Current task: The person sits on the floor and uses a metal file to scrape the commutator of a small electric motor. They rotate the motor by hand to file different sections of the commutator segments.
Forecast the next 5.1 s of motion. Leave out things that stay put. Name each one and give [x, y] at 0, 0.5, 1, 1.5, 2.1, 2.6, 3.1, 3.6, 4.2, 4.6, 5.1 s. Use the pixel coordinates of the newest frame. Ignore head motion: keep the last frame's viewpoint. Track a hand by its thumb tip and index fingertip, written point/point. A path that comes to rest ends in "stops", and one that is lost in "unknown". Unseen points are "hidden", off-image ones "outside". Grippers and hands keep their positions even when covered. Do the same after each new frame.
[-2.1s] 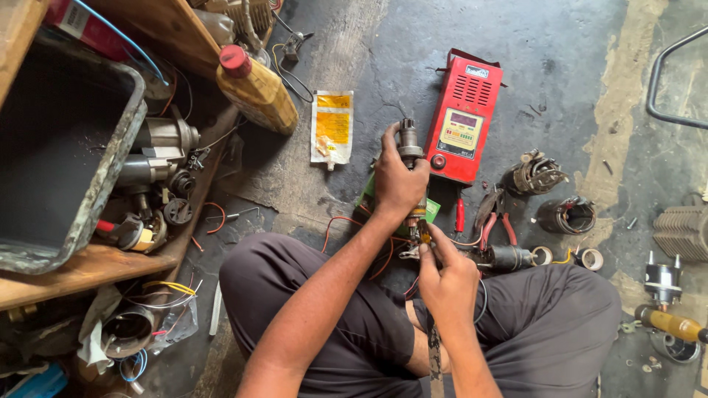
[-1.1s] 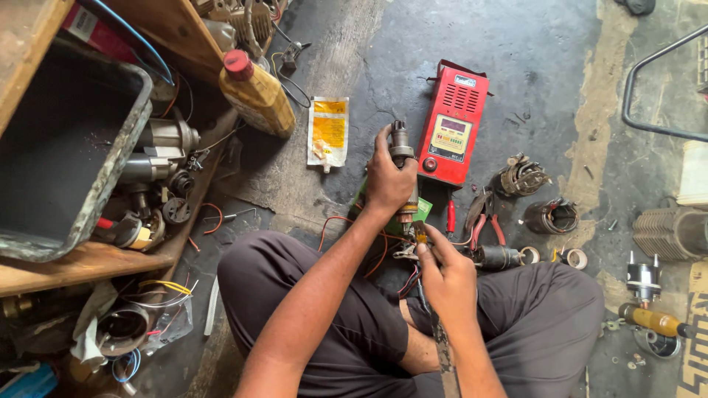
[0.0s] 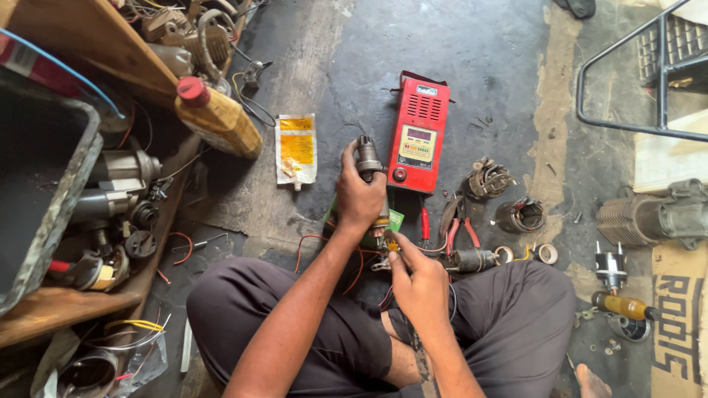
metal motor armature with pinion gear: [373, 191] [374, 193] [371, 195] [362, 198] [360, 203] [352, 198] stops
long flat metal file with yellow patch: [414, 323] [421, 346] [391, 323] [388, 311] [398, 286] [416, 305] [407, 295] [412, 288] [415, 291] [401, 298] [405, 295]
left hand: [377, 168]/[357, 139] [376, 169]/[351, 140] [380, 179]/[375, 161] [379, 188]/[361, 165] [396, 199]/[384, 197] [389, 191]/[381, 186] stops
right hand: [391, 254]/[396, 232] [400, 282]/[403, 263] [399, 268]/[405, 249] [400, 251]/[410, 230] [405, 240]/[413, 216] [412, 252]/[425, 228] [406, 232]/[419, 209] [409, 221]/[419, 200] [407, 223]/[415, 200] [396, 230]/[404, 207] [406, 232]/[416, 213]

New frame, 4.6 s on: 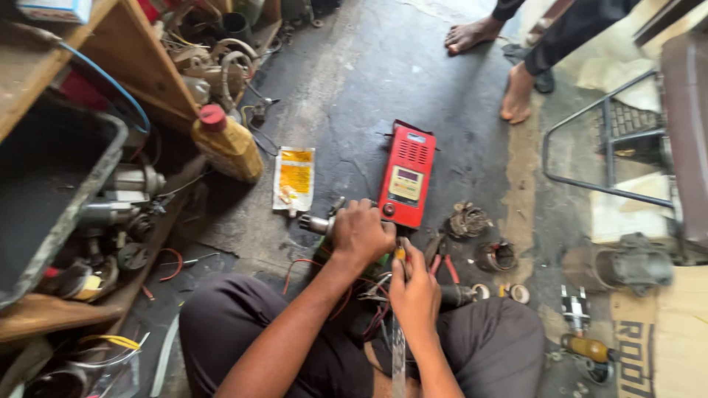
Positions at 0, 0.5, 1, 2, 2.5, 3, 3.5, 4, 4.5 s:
long flat metal file with yellow patch: [398, 323] [401, 323] [401, 322] [396, 326] [398, 323] [408, 334] [398, 327] [403, 317] [396, 333]
left hand: [385, 221]/[372, 220] [387, 225]/[376, 223] [386, 226]/[375, 224] [388, 235]/[378, 228] [389, 236]/[378, 235] [386, 234]/[377, 232] [384, 232]/[376, 229] [385, 225]/[378, 226] [386, 231]/[375, 234]
right hand: [393, 258]/[401, 237] [401, 262]/[411, 244] [399, 258]/[407, 239] [398, 268]/[407, 241] [403, 264]/[416, 236] [410, 278]/[420, 248] [398, 271]/[409, 240] [401, 264]/[413, 234] [399, 276]/[410, 245]

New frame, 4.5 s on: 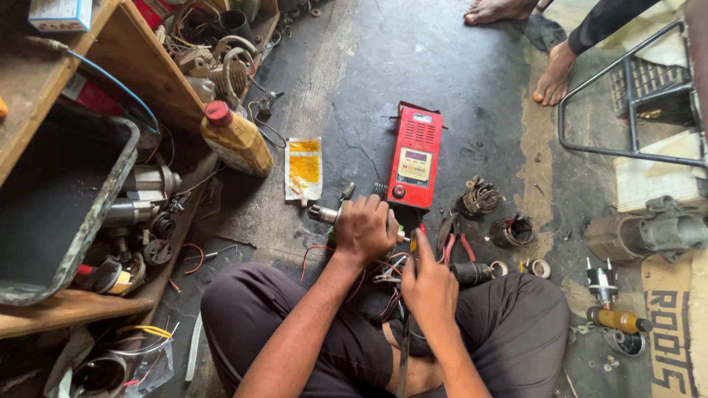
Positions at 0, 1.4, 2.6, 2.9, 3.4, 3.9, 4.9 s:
long flat metal file with yellow patch: [407, 314] [403, 313] [404, 314] [400, 307] [410, 309] [412, 316] [396, 303]
right hand: [409, 258]/[419, 227] [410, 249]/[420, 220] [407, 259]/[420, 228] [408, 246]/[423, 215] [410, 248]/[421, 217] [409, 260]/[419, 237] [405, 240]/[414, 221]

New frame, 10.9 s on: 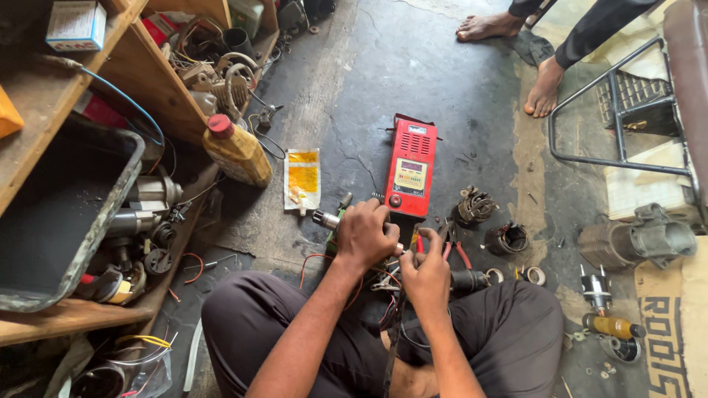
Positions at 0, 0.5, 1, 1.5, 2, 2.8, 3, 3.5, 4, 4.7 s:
right hand: [408, 254]/[424, 233] [406, 256]/[421, 230] [410, 250]/[423, 228] [401, 275]/[410, 252] [410, 256]/[421, 233] [410, 249]/[425, 231] [405, 257]/[419, 237] [402, 263]/[417, 242] [404, 265]/[417, 245] [406, 254]/[419, 232]

